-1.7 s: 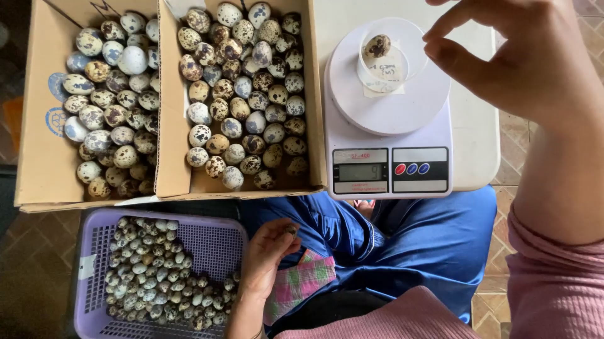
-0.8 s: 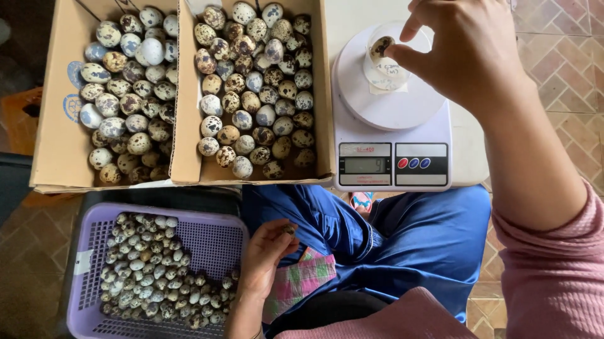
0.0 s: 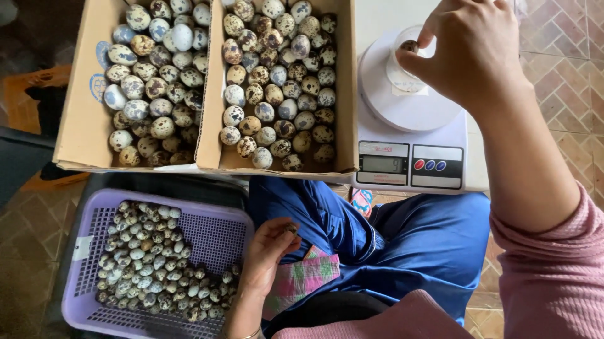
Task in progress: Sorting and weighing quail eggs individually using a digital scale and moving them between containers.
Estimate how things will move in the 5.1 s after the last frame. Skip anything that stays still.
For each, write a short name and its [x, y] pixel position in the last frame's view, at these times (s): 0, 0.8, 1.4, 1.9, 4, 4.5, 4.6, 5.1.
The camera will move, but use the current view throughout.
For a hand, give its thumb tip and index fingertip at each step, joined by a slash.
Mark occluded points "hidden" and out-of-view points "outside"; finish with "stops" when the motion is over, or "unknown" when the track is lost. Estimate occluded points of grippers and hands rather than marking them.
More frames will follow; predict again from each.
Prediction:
brown-blotched quail egg: [409, 48] [280, 54] hidden hidden hidden hidden hidden hidden
speckled quail egg: [292, 229] [291, 224] [271, 231] [273, 232] [415, 52] [415, 52] [415, 52] [411, 46]
left hand: [290, 238]/[291, 221] [283, 236]/[285, 219] [264, 244]/[265, 226] [265, 244]/[265, 224] [298, 232]/[298, 215] [298, 233]/[298, 215] [298, 233]/[298, 215] [293, 235]/[293, 216]
right hand: [404, 50]/[429, 47] [300, 68]/[289, 33] [198, 130]/[191, 123] [173, 109]/[155, 117] unknown

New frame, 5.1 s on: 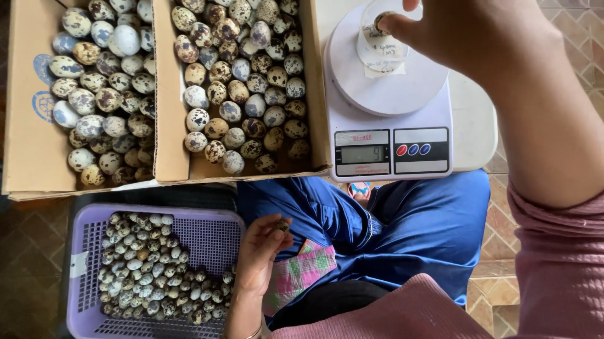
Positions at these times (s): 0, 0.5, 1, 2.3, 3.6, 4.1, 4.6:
speckled quail egg: [383, 23] [391, 18] [310, 13] [110, 159] stops
speckled quail egg: [282, 225] [280, 224] [280, 221] hidden [390, 26] stops
left hand: [280, 236]/[280, 216] [279, 237]/[279, 218] [269, 238]/[270, 219] [278, 298]/[271, 242] [193, 278]/[173, 274] [190, 280]/[174, 275] [184, 275]/[175, 272]
right hand: [389, 21]/[419, 9] [387, 26]/[418, 16] [316, 39]/outside [280, 299]/[256, 286] [405, 13]/outside unknown

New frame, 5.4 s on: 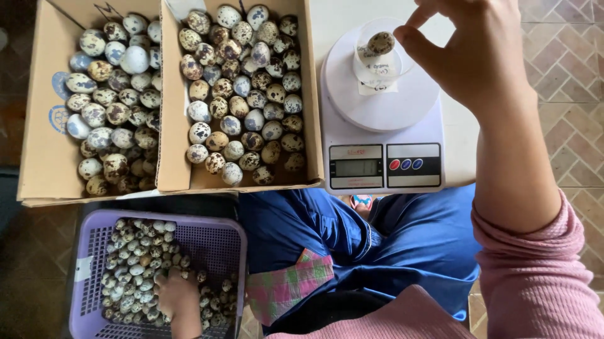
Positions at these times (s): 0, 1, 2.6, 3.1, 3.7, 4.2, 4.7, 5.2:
dark-blotched quail egg: hidden hidden hidden hidden hidden hidden [421, 125] [388, 44]
pale spotted quail egg: hidden hidden hidden hidden hidden hidden [306, 233] [301, 216]
left hand: [193, 272]/[176, 274] [193, 273]/[186, 272] [207, 262]/[201, 252] [205, 273]/[205, 259] [199, 273]/[191, 260] [291, 277]/[287, 246] [309, 246]/[311, 222] [307, 227]/[305, 209]
right hand: [401, 33]/[417, 27] [372, 38]/[407, 21] unknown

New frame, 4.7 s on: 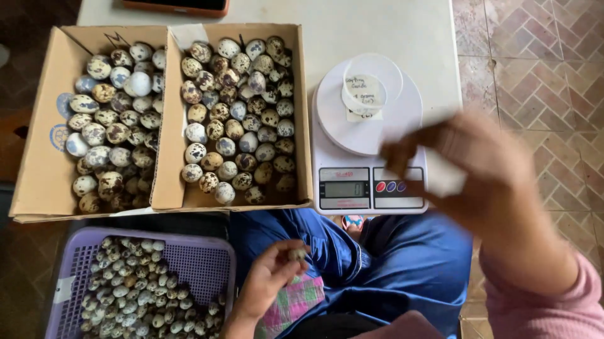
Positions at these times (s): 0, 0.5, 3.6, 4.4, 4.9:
dark-blotched quail egg: [393, 153] [368, 79] [375, 91] [374, 82] [368, 74]
pale spotted quail egg: [296, 254] [292, 237] [286, 232] stops
left hand: [298, 267]/[301, 244] [299, 248]/[297, 231] [288, 242]/[287, 226] stops
right hand: [383, 170]/[391, 161] [363, 83]/[367, 69] [394, 70]/[412, 72] [356, 82]/[396, 75] [363, 70]/[387, 64]

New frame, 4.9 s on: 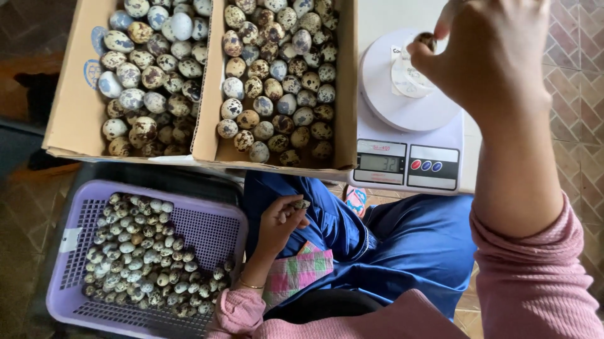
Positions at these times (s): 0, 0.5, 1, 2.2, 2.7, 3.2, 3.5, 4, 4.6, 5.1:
pale spotted quail egg: [300, 204] [298, 201] [334, 229] [412, 63] [426, 56] [426, 56] [426, 56] [426, 56] [426, 56] [420, 55]
left hand: [303, 214]/[302, 197] [298, 211]/[296, 193] [332, 247]/[324, 203] [186, 258]/[174, 257] [182, 259]/[171, 255] [185, 261]/[178, 250] [186, 258]/[182, 249] [188, 256]/[179, 247] [200, 255]/[194, 239] [197, 254]/[190, 236]
right hand: [417, 39]/[444, 35] [325, 40]/[333, 21] [360, 230]/[332, 199] [412, 72]/[416, 55] [452, 30]/[451, 35] [451, 30]/[456, 30] [453, 30]/[457, 32] [452, 32]/[453, 32] [432, 49]/[448, 45] [416, 48]/[445, 48]

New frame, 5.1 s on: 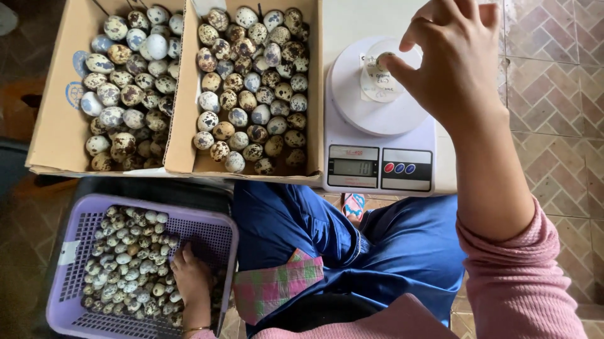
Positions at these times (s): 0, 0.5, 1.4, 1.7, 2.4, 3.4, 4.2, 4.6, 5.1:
pale spotted quail egg: [384, 61] [392, 61] [302, 26] [303, 30] [306, 39] stops
dark-spotted quail egg: hidden hidden hidden [184, 243] [273, 268] [385, 71] [398, 65] stops
speckled quail egg: hidden hidden hidden [192, 252] hidden [269, 220] [259, 216] stops
left hand: [194, 263]/[187, 246] [198, 258]/[188, 243] [195, 256]/[187, 244] [187, 251]/[182, 237] [278, 265]/[282, 227] [270, 227]/[273, 212] [261, 222]/[259, 208] stops
right hand: [381, 55]/[408, 53] [381, 67]/[409, 49] [311, 36]/[305, 18] unknown

